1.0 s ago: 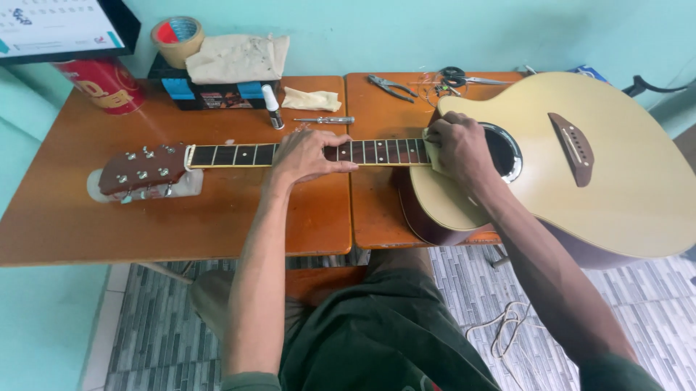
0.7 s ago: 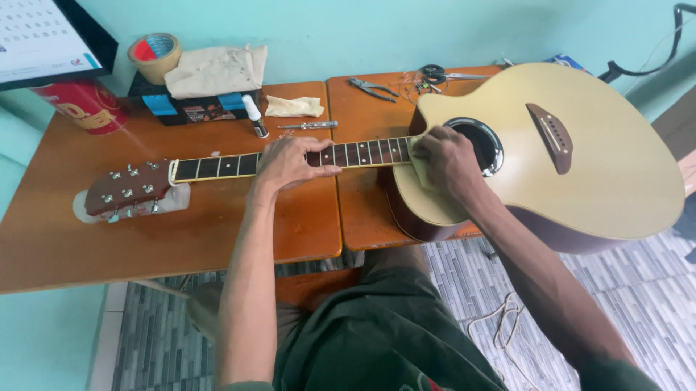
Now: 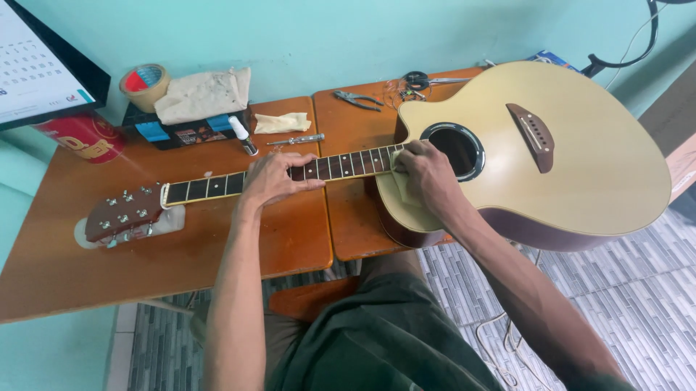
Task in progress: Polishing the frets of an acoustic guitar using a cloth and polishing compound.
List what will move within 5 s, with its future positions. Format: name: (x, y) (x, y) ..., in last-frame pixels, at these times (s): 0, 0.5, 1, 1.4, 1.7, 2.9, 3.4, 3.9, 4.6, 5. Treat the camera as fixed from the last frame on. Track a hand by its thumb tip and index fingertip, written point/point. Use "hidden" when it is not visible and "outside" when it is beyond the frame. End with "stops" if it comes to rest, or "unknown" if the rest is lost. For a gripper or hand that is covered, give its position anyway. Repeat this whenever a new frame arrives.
yellow-green polishing cloth: (406, 178) (403, 163) (402, 159) (403, 158) (406, 162) (403, 163) (409, 174) (403, 182) (398, 171) (393, 165)
right hand: (400, 161)/(399, 169) (398, 147)/(396, 155) (397, 139)/(397, 145) (399, 139)/(395, 146) (401, 152)/(400, 153) (403, 150)/(398, 151) (413, 170)/(404, 170) (401, 173)/(400, 175) (398, 159)/(395, 159) (395, 155)/(391, 159)

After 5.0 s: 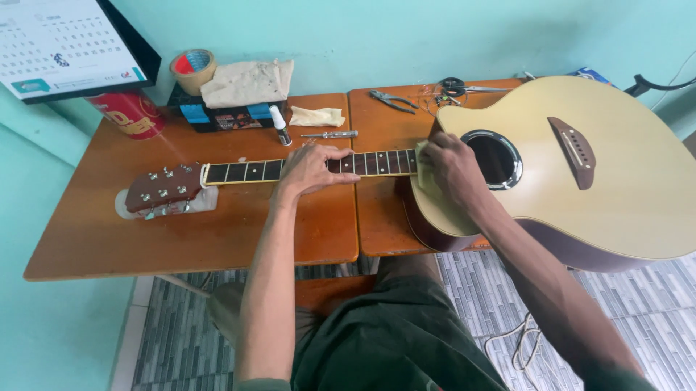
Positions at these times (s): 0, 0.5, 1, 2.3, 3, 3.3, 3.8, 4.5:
yellow-green polishing cloth: (426, 167) (433, 181) (433, 178) (430, 169) (447, 189) (439, 166) (429, 181) (413, 172)
right hand: (430, 158)/(424, 161) (434, 174)/(430, 172) (430, 172)/(429, 172) (426, 154)/(426, 155) (442, 174)/(441, 172) (435, 155)/(434, 152) (429, 170)/(427, 168) (406, 159)/(410, 159)

